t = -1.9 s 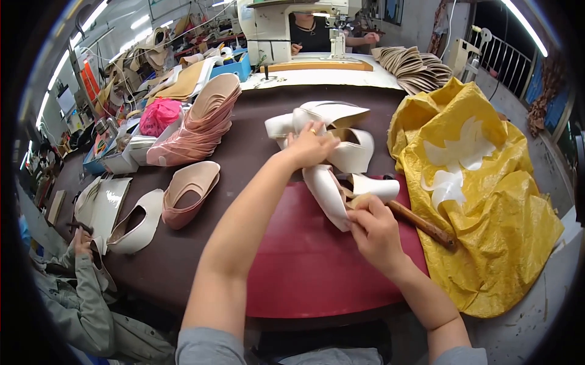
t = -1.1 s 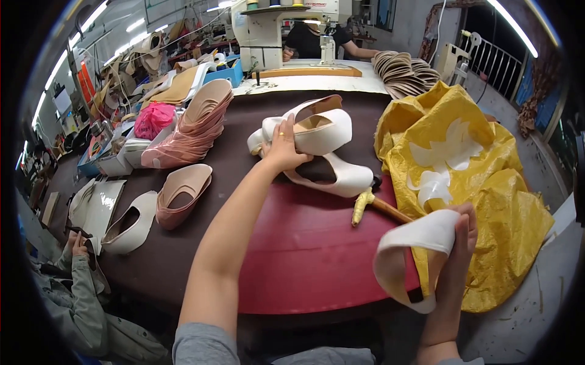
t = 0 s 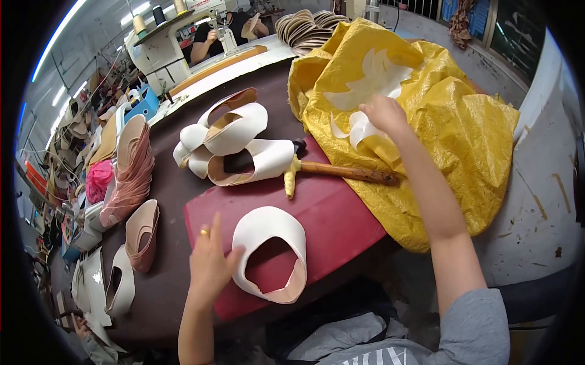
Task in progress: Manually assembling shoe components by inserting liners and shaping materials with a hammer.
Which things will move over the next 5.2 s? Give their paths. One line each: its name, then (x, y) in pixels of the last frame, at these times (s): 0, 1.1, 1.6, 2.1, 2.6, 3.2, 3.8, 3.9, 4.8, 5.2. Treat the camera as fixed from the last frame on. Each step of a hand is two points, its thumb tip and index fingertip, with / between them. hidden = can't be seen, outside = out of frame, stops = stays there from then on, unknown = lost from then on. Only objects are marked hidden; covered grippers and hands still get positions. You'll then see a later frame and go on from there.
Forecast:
pink shoe upper with white backing and beige lining: (270, 253) (270, 253) (270, 253) (270, 253) (290, 285) (291, 280) (207, 271) (236, 273) (270, 299) (213, 291)
white crescent toe liner: hidden (284, 82) (326, 150) (272, 246) (275, 256) (274, 249) hidden hidden hidden hidden
small stack of white liners: (366, 128) (395, 144) (393, 138) stops
left hand: (241, 251)/(228, 226) (289, 88)/(293, 91) (285, 152)/(290, 135) (260, 268)/(262, 255) (259, 272)/(246, 269) (252, 268)/(242, 269) (235, 312)/(225, 309) (279, 315)/(273, 312) (231, 344)/(235, 311) (248, 302)/(239, 278)
right hand: (362, 112)/(369, 113) (403, 146)/(406, 143) (362, 128)/(364, 110) (289, 227)/(285, 235) (296, 246)/(297, 243) (301, 233)/(307, 229) (318, 246)/(297, 251) (308, 254)/(289, 255) (289, 228)/(285, 227) (261, 293)/(259, 265)

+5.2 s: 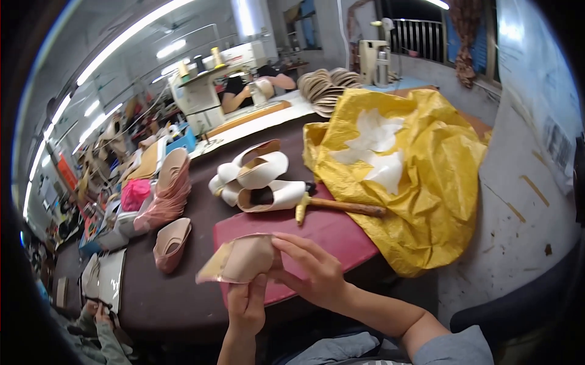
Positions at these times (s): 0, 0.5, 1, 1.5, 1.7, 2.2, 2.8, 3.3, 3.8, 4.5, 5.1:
pink shoe upper with white backing and beige lining: (239, 259) (259, 280) (249, 262) (244, 243) (237, 242) (246, 248) (257, 267) (230, 211) (256, 261) (252, 256) (254, 261)
left hand: (262, 278)/(260, 258) (263, 270)/(262, 251) (257, 256)/(254, 240) (236, 251)/(238, 232) (235, 259)/(237, 242) (258, 289)/(258, 268) (269, 320)/(270, 315) (255, 239)/(256, 235) (270, 281)/(269, 278) (276, 280)/(271, 268) (298, 290)/(290, 273)
right hand: (275, 268)/(280, 236) (273, 250)/(267, 230) (291, 220)/(283, 226) (263, 203)/(264, 225) (251, 205)/(258, 219) (257, 235)/(262, 232) (303, 263)/(302, 261) (278, 227)/(279, 227) (298, 270)/(299, 271) (286, 264)/(290, 259) (299, 258)/(301, 254)

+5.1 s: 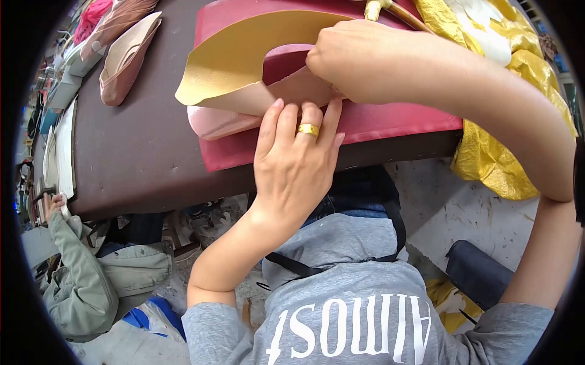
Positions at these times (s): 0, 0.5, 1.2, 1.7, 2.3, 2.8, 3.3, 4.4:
pink shoe upper with white backing and beige lining: (261, 75) (257, 72) (308, 41) (307, 45) (327, 46) (341, 39) (338, 25) (312, 53)
left hand: (329, 136)/(324, 103) (339, 127)/(336, 96) (346, 124)/(342, 94) (349, 128)/(344, 95) (357, 121)/(358, 87) (363, 112)/(369, 82) (375, 96)/(375, 77) (303, 141)/(319, 110)
right hand: (342, 79)/(347, 74) (341, 72)/(342, 66) (366, 70)/(366, 60) (362, 68)/(361, 59) (393, 60)/(380, 51) (394, 51)/(391, 48) (398, 57)/(398, 53) (370, 73)/(369, 70)

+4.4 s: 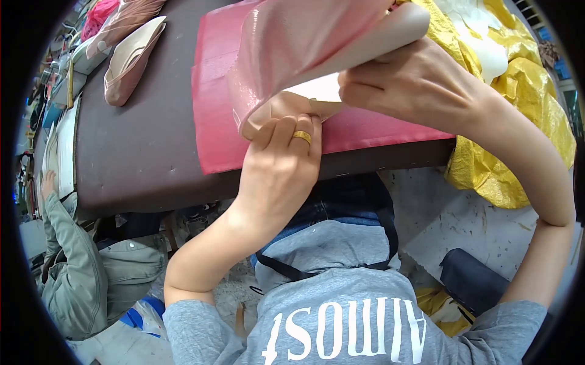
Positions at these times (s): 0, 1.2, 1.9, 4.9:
pink shoe upper with white backing and beige lining: (306, 59) (326, 70) (354, 78) (337, 109)
left hand: (297, 144)/(312, 114) (331, 151)/(331, 115) (382, 150)/(373, 110) (290, 125)/(278, 41)
right hand: (361, 79)/(360, 76) (375, 88)/(377, 88) (393, 101)/(395, 87) (341, 77)/(343, 56)

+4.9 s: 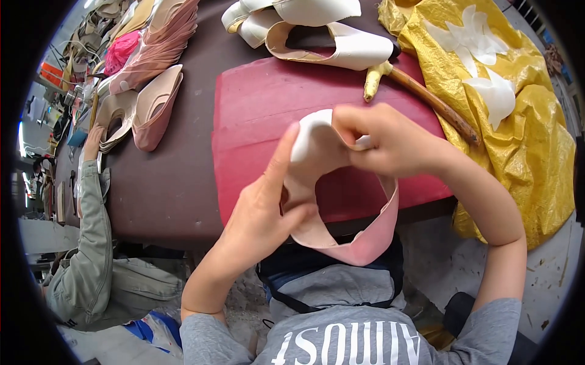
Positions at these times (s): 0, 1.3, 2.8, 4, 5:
pink shoe upper with white backing and beige lining: (340, 187) (315, 185) (315, 199) (320, 195) (320, 217)
white crescent toe liner: hidden (299, 119) hidden (287, 138) (319, 161)
left hand: (303, 198)/(290, 127) (284, 217)/(275, 151) (325, 264)/(300, 218) (332, 236)/(298, 187) (297, 167)/(298, 146)
right hand: (345, 156)/(346, 138) (310, 177)/(309, 167) (312, 164)/(312, 155) (319, 167)/(320, 153) (334, 195)/(329, 193)

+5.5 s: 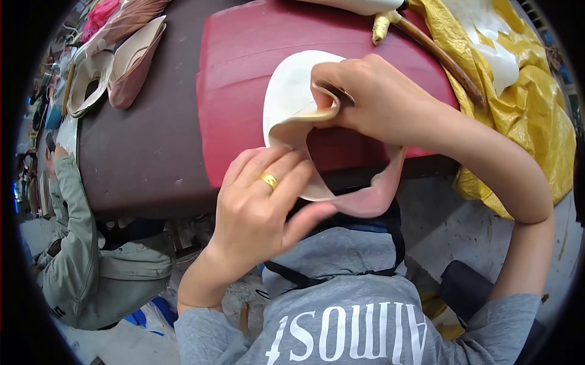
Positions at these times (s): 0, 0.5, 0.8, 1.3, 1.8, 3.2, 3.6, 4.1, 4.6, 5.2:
pink shoe upper with white backing and beige lining: (329, 137) (329, 142) (336, 142) (335, 136) (335, 133) (347, 132) (348, 132) (351, 131) (326, 68) (332, 97)
left hand: (327, 203)/(314, 171) (341, 205)/(307, 147) (345, 190)/(307, 133) (339, 178)/(309, 120) (344, 166)/(325, 110) (334, 142)/(338, 102) (340, 133)/(348, 100) (327, 101)/(334, 79) (302, 154)/(306, 139) (287, 156)/(311, 150)
right hand: (336, 107)/(336, 96) (322, 104)/(329, 94) (326, 100)/(335, 88) (334, 87)/(349, 78) (336, 85)/(358, 77) (366, 89)/(373, 80) (378, 98)/(379, 83) (389, 106)/(365, 71) (376, 117)/(350, 92) (343, 120)/(329, 105)

